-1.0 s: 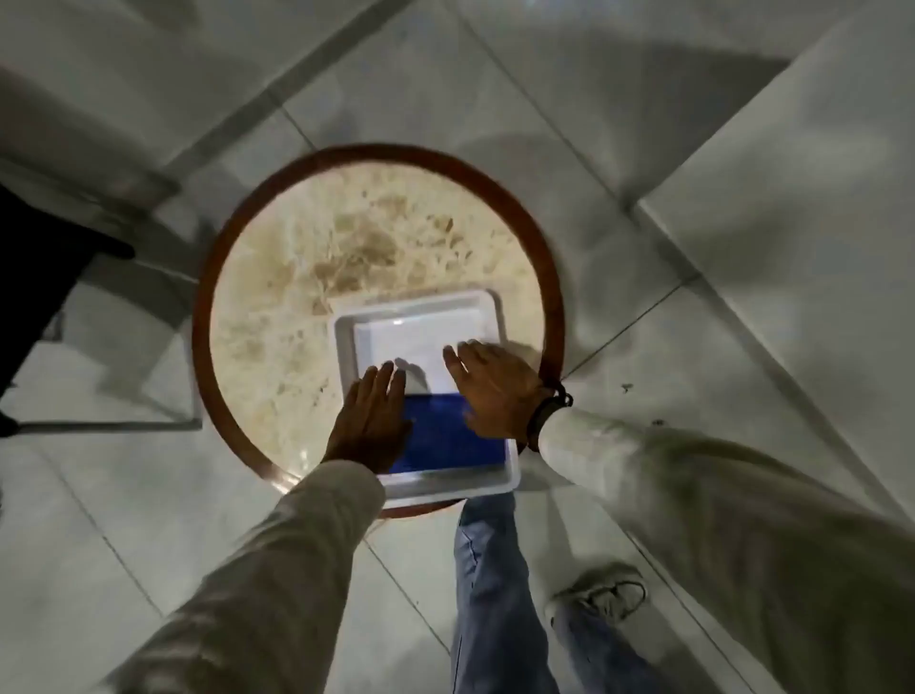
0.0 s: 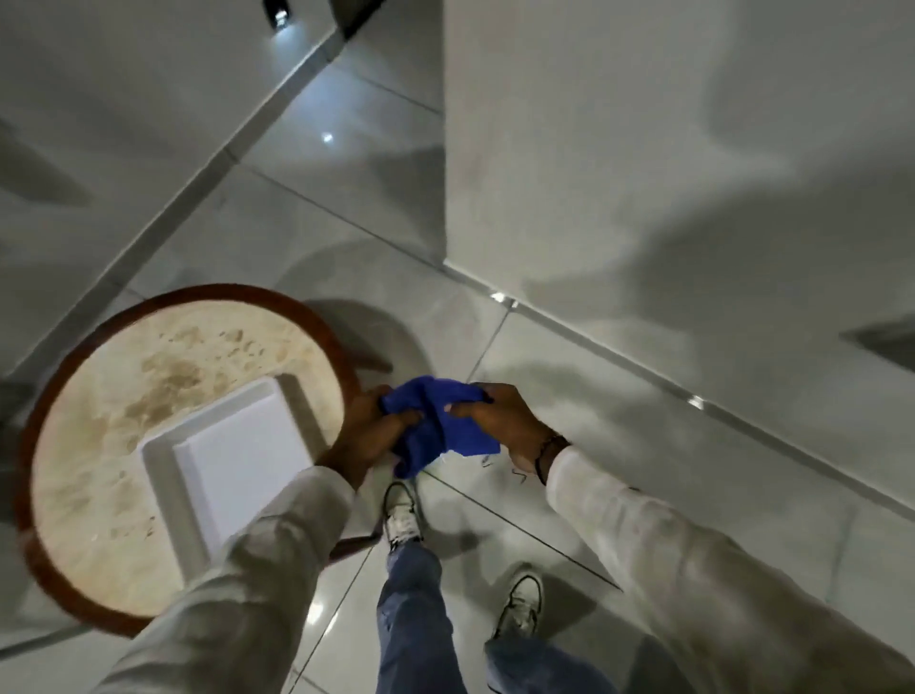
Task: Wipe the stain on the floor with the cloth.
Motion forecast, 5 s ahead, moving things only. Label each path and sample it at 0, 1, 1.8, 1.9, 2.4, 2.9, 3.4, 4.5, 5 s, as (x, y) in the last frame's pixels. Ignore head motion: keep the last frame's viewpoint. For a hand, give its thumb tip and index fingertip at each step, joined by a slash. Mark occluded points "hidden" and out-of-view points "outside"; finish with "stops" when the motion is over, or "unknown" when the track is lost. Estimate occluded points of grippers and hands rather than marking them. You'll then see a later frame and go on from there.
blue cloth: (436, 419) (504, 415) (499, 419) (504, 437) (545, 441) (525, 478) (500, 459) (516, 464) (514, 446)
left hand: (410, 422)/(408, 416) (467, 445)/(462, 424) (465, 445)/(459, 423) (465, 445)/(459, 423) (465, 444)/(459, 422) (465, 444)/(459, 423) (465, 444)/(459, 423) (466, 445)/(459, 424) (483, 447)/(478, 428)
right hand: (450, 414)/(452, 403) (509, 424)/(508, 412) (484, 434)/(492, 410) (494, 457)/(500, 430) (524, 448)/(547, 431) (503, 496)/(521, 469) (491, 478)/(497, 451) (511, 477)/(513, 454) (515, 449)/(513, 445)

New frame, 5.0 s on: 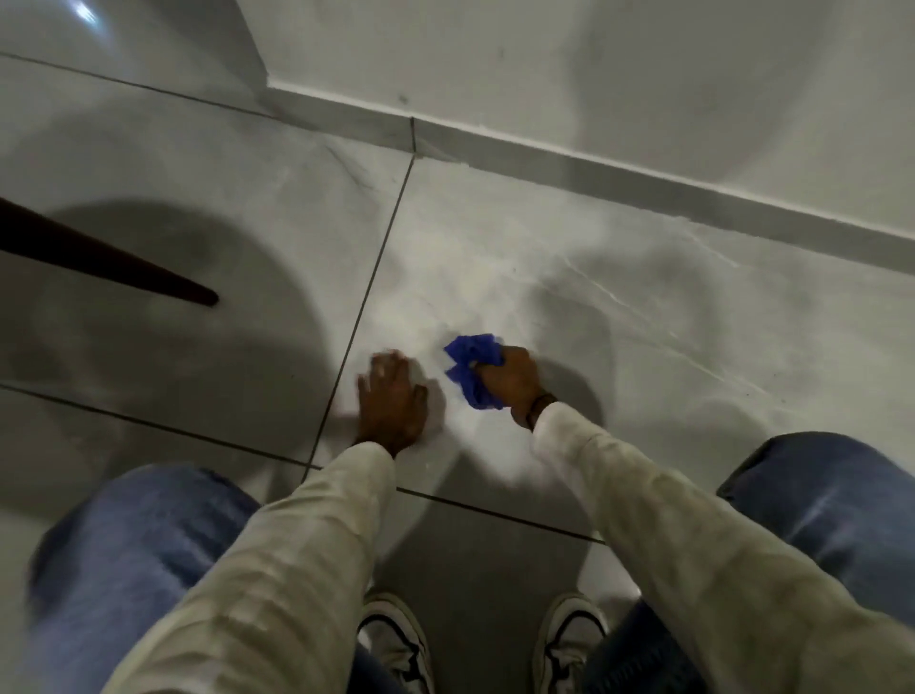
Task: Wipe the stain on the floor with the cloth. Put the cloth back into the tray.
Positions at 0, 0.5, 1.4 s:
blue cloth: (476, 369) outside hidden
left hand: (418, 389)/(402, 361) (652, 214)/(653, 85) unknown
right hand: (479, 374)/(475, 370) (741, 6)/(577, 64) unknown

